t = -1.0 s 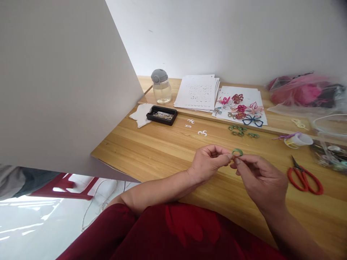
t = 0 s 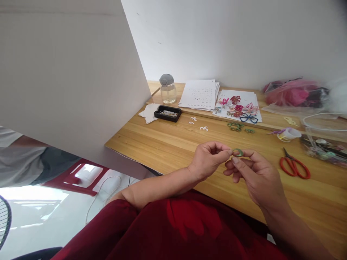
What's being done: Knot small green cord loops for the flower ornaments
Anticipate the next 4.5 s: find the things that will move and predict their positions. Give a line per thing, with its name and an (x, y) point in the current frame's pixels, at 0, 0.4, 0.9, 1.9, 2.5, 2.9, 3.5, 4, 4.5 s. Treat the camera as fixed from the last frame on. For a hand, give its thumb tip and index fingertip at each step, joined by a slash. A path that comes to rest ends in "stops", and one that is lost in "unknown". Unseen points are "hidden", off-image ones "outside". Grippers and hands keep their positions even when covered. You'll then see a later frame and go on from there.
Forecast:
small green cord loop with gold wire: (237, 152) (239, 153) (244, 156) (241, 156) (240, 160) (239, 163) (239, 165) stops
left hand: (241, 150)/(229, 153) (244, 152)/(230, 153) (248, 157)/(234, 156) (237, 157)/(232, 159) (247, 164)/(230, 160) (247, 169)/(232, 164) (241, 167)/(234, 167) (241, 170)/(234, 168) (244, 175)/(234, 168)
right hand: (231, 156)/(233, 155) (240, 161)/(239, 158) (238, 166)/(238, 164) (240, 163)/(236, 160) (242, 164)/(242, 161) (240, 166)/(241, 164) (240, 166)/(242, 165) (236, 163)/(239, 164) (235, 162)/(239, 164)

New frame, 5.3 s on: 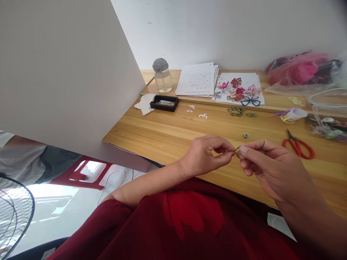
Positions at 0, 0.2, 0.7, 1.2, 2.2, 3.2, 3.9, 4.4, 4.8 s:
small green cord loop with gold wire: (239, 151) (239, 152) (239, 155) (239, 154) (236, 131) (236, 125) (238, 129) (237, 131) (240, 135)
left hand: (234, 153)/(234, 154) (233, 153)/(234, 155) (234, 155)/(234, 157) (237, 156)/(234, 156) (241, 133)/(227, 135) (240, 130)/(230, 130) (244, 132)/(231, 133) (243, 136)/(230, 134) (246, 141)/(233, 138)
right hand: (236, 148)/(243, 151) (236, 150)/(243, 153) (236, 151)/(244, 156) (237, 153)/(240, 154) (245, 130)/(243, 134) (231, 122)/(237, 126) (234, 123)/(238, 130) (234, 128)/(238, 132) (236, 131)/(239, 137)

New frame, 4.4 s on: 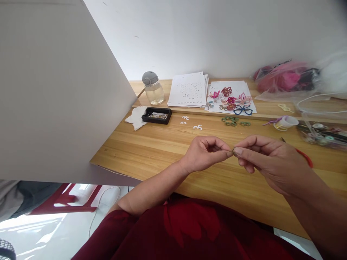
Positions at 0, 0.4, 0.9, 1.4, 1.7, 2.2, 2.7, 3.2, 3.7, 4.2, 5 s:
small green cord loop with gold wire: (235, 152) (239, 157) (242, 160) (241, 159) (238, 153) (232, 148) (231, 142) (232, 146) (236, 148) (233, 145) (245, 158)
left hand: (242, 159)/(228, 153) (247, 167)/(232, 158) (252, 169)/(232, 161) (247, 167)/(232, 162) (243, 163)/(231, 158) (235, 156)/(224, 153) (236, 148)/(224, 148) (234, 149)/(225, 149) (232, 150)/(227, 152) (228, 148)/(225, 151) (237, 159)/(234, 162)
right hand: (232, 149)/(236, 151) (234, 154)/(237, 157) (244, 159)/(242, 158) (259, 147)/(254, 146) (236, 158)/(231, 146) (230, 156)/(228, 156) (232, 155)/(235, 157) (231, 162)/(229, 164) (230, 152)/(233, 156) (227, 153)/(229, 157) (235, 143)/(235, 146)

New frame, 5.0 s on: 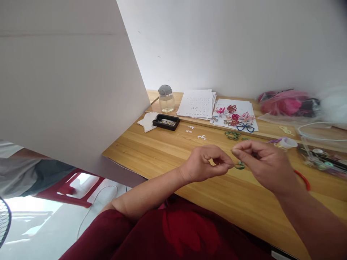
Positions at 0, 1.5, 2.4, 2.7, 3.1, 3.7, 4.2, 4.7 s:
small green cord loop with gold wire: (240, 165) (237, 164) (230, 148) (228, 147) (228, 151) (230, 162) (235, 166) (232, 163)
left hand: (233, 165)/(231, 168) (232, 164)/(228, 165) (234, 151)/(222, 151) (233, 152)/(221, 150) (223, 153)/(221, 154) (224, 160)/(225, 164) (227, 163)/(227, 166) (226, 162)/(225, 164)
right hand: (232, 152)/(233, 155) (228, 155)/(230, 159) (226, 156)/(226, 160) (226, 159)/(226, 164) (227, 162)/(225, 165) (229, 156)/(226, 159) (231, 156)/(231, 159) (227, 156)/(229, 159)

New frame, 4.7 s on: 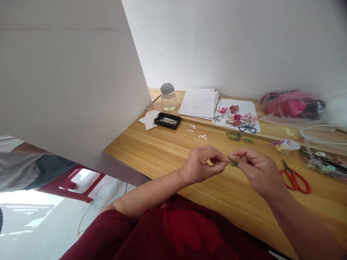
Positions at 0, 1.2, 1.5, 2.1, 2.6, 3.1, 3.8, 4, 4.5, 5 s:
small green cord loop with gold wire: (234, 163) (228, 160) (232, 159) (224, 156) (227, 150) (230, 148) (228, 154) stops
left hand: (227, 162)/(226, 165) (222, 159)/(221, 162) (225, 158)/(224, 160) (218, 154)/(218, 157) (220, 150)/(220, 151) (227, 150)/(223, 150) (224, 154)/(225, 154) (225, 152)/(226, 151) (227, 146)/(222, 151) (229, 152)/(225, 155)
right hand: (228, 157)/(230, 160) (225, 167)/(225, 173) (224, 158)/(227, 164) (219, 165)/(221, 172) (221, 161)/(225, 167) (220, 158)/(225, 166) (226, 150)/(227, 155) stops

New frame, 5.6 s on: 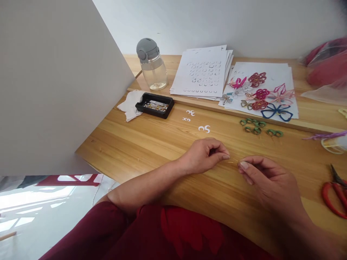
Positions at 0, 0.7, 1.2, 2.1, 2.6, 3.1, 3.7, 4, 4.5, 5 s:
left hand: (236, 158)/(228, 159) (249, 167)/(233, 167) (257, 169)/(238, 168) (245, 160)/(250, 144) (250, 149)/(246, 146) (263, 164)/(245, 156) (265, 167)/(243, 159) (262, 169)/(247, 158) (256, 161)/(242, 153) (259, 168)/(242, 154)
right hand: (238, 160)/(240, 164) (243, 162)/(242, 162) (256, 159)/(259, 159) (253, 162)/(254, 161) (247, 160)/(248, 159) (249, 159)/(250, 159) (246, 160)/(249, 161) (250, 162)/(252, 163) (252, 164)/(251, 166) (249, 161)/(249, 162)

